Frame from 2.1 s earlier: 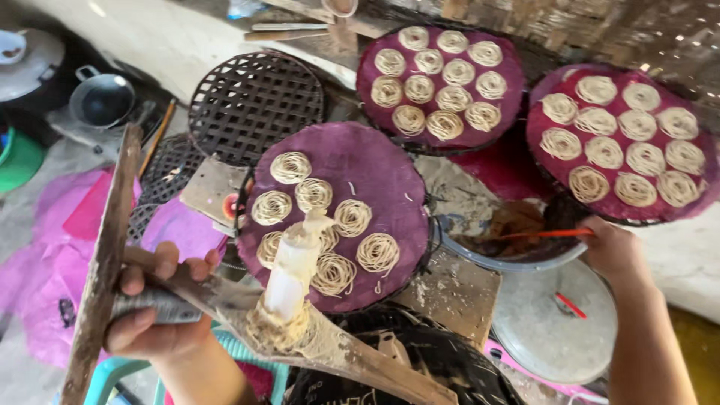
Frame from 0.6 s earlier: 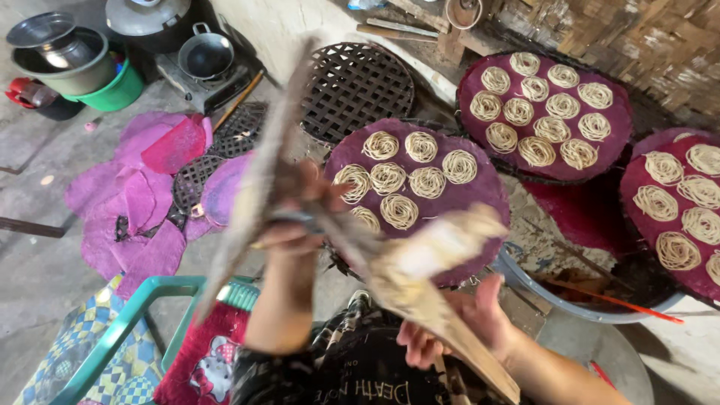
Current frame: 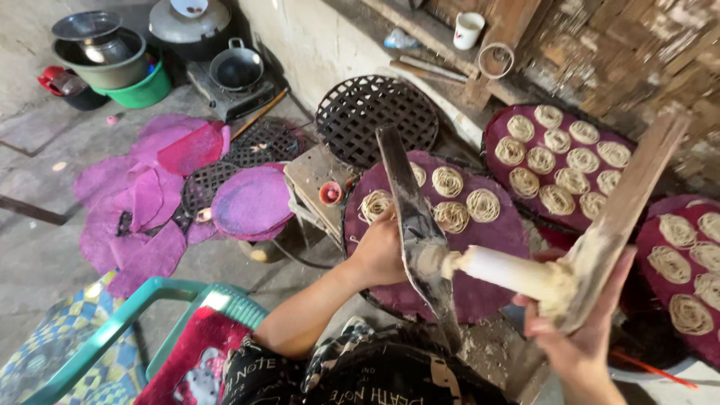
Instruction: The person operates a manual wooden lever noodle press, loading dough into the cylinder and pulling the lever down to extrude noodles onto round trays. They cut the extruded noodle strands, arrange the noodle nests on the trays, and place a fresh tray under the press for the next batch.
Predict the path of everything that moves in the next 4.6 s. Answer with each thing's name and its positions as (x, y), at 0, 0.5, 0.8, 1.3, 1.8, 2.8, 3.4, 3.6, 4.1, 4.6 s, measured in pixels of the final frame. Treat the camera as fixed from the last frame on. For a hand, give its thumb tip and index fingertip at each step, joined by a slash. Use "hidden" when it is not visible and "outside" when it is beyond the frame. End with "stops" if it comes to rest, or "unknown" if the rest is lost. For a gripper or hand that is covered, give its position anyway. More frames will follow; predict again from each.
wooden press handle with white plunger: (585, 270) (529, 232) (499, 218) (406, 224) (246, 297) (250, 305) (253, 301) (256, 301) (258, 303) (256, 309)
wooden press handle with metal cylinder: (422, 250) (452, 227) (440, 218) (357, 217) (256, 255) hidden hidden hidden hidden (242, 255)
left hand: (429, 266)/(439, 237) (442, 236)/(447, 214) (452, 229)/(465, 183) (384, 251)/(389, 203) (259, 271)/(268, 242) (256, 268)/(271, 249) (261, 262)/(276, 246) (257, 263)/(277, 247) (259, 266)/(280, 248) (258, 262)/(285, 248)
right hand: (536, 311)/(625, 252) (487, 293)/(557, 235) (483, 290)/(524, 198) (439, 250)/(425, 220) (379, 212)/(374, 214) (376, 219)/(379, 216) (388, 208)/(378, 203) (386, 211)/(376, 208) (387, 212)/(378, 211) (385, 241)/(377, 245)

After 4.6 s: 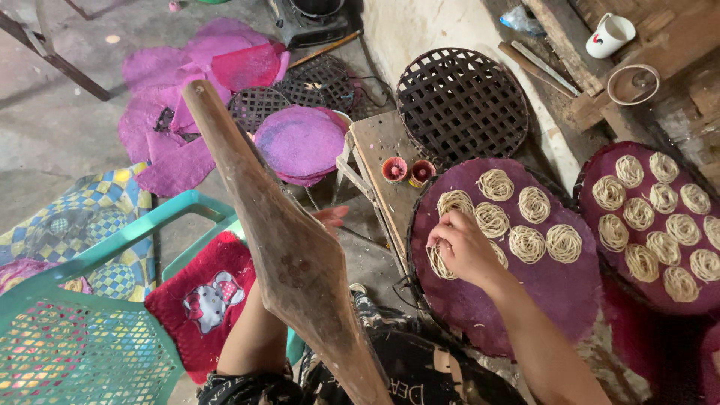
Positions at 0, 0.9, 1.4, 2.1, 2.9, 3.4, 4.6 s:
wooden press handle with white plunger: (295, 264) (298, 269) (344, 265) outside (577, 335) (568, 342) (572, 320)
wooden press handle with metal cylinder: (295, 206) (309, 216) (378, 260) (548, 369) (530, 321) (518, 310) (539, 314)
left hand: (310, 219)/(337, 212) (316, 231)/(336, 222) (357, 242)/(371, 226) (567, 284)/(712, 195) (507, 163)/(535, 192) (495, 151)/(518, 193) (541, 162)/(546, 186)
right hand: (441, 241)/(432, 242) (460, 249)/(447, 242) (616, 382)/(626, 371) outside/(537, 393) outside/(559, 373) outside/(555, 394) (594, 393)/(556, 383)

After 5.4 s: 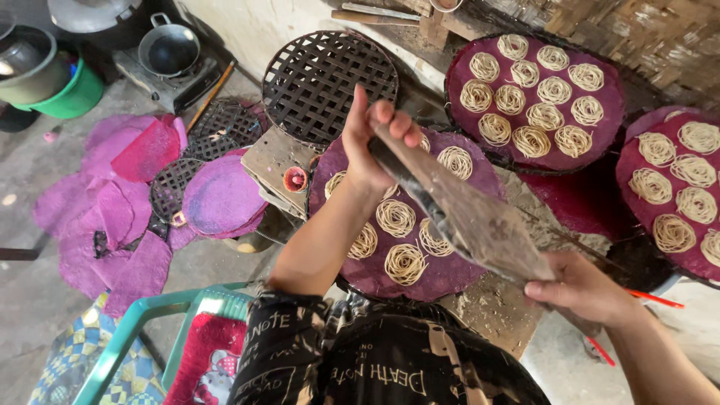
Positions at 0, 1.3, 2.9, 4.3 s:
wooden press handle with white plunger: (486, 228) (525, 189) (567, 215) hidden
wooden press handle with metal cylinder: (444, 225) (493, 192) (534, 211) hidden
left hand: (356, 92)/(382, 123) (412, 67)/(447, 76) (360, 65)/(406, 59) (178, 272)/(192, 271)
right hand: (533, 290)/(527, 284) (564, 230)/(557, 250) (582, 294)/(563, 275) (544, 355)/(544, 334)

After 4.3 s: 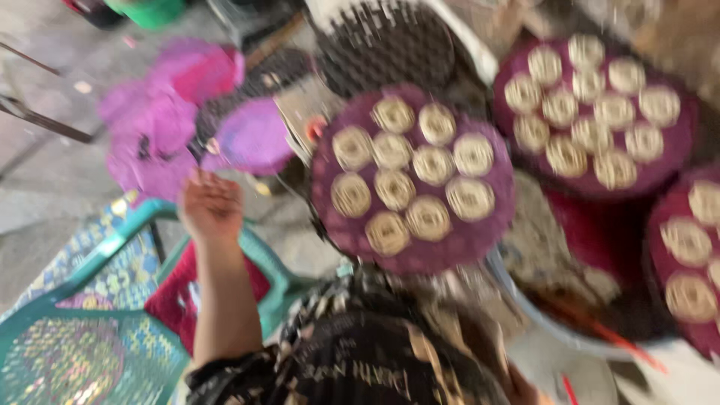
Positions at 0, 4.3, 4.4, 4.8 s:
round purple mesh mat: (250, 133) (187, 63) (174, 49) outside
left hand: (184, 177)/(196, 180) (187, 54)/(192, 48) (181, 34)/(187, 27) (318, 4)/outside

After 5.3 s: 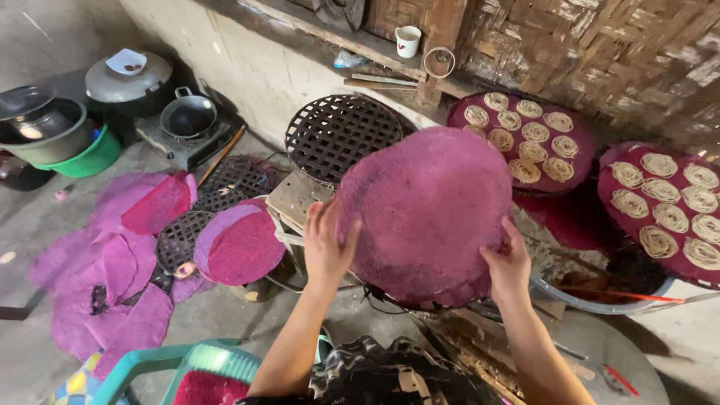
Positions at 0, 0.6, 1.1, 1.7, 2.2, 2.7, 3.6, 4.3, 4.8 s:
wooden press handle with white plunger: hidden hidden (505, 334) (489, 334) (612, 348) (510, 268) (501, 262) (489, 275) (478, 268)
wooden press handle with metal cylinder: hidden hidden (503, 319) (489, 326) (574, 336) (484, 272) (472, 264) (457, 268) (447, 262)
round purple mesh mat: (424, 210) (422, 225) stops
left hand: (363, 224)/(340, 201) (334, 232)/(320, 211) (339, 238)/(322, 216) (328, 243)/(310, 223) (404, 172)/(458, 170) (401, 141)/(450, 135) (385, 143)/(426, 138) (399, 168)/(431, 169) (397, 163)/(430, 161)
right hand: (483, 245)/(504, 216) (491, 251)/(500, 231) (524, 307)/(533, 291) (531, 371)/(537, 341) outside/(599, 395) (559, 301)/(530, 336) (559, 314)/(562, 331) (536, 333)/(536, 350) (516, 323)/(513, 333)

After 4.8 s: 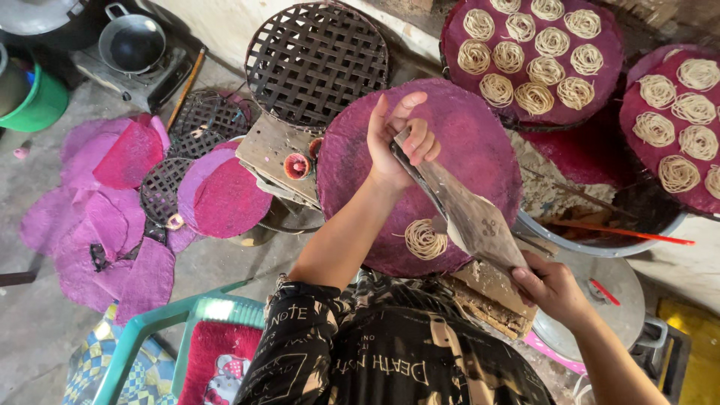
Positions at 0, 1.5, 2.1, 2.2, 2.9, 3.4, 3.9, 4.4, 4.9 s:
wooden press handle with white plunger: (479, 225) outside (595, 171) (587, 178) (558, 231) (544, 236) (541, 235) (539, 210) (538, 196)
wooden press handle with metal cylinder: (443, 214) (503, 168) (443, 146) (440, 151) (412, 214) (411, 221) (449, 199) (544, 188) (521, 148)
wooden dough spatula: (579, 195) hidden hidden hidden (547, 199) (530, 204) (586, 191) (691, 196) outside
left hand: (381, 100)/(422, 97) (555, 200)/(543, 168) (521, 170)/(508, 132) (522, 174)/(508, 139) (491, 236)/(491, 200) (480, 245)/(478, 204) (495, 235)/(503, 197) (534, 193)/(540, 168) (518, 150)/(515, 138)
right hand: (516, 269)/(512, 276) outside (540, 193)/(544, 187) (538, 193)/(538, 185) (564, 203)/(562, 204) (536, 220)/(538, 208) (614, 210)/(600, 205) (717, 209)/(691, 187) outside

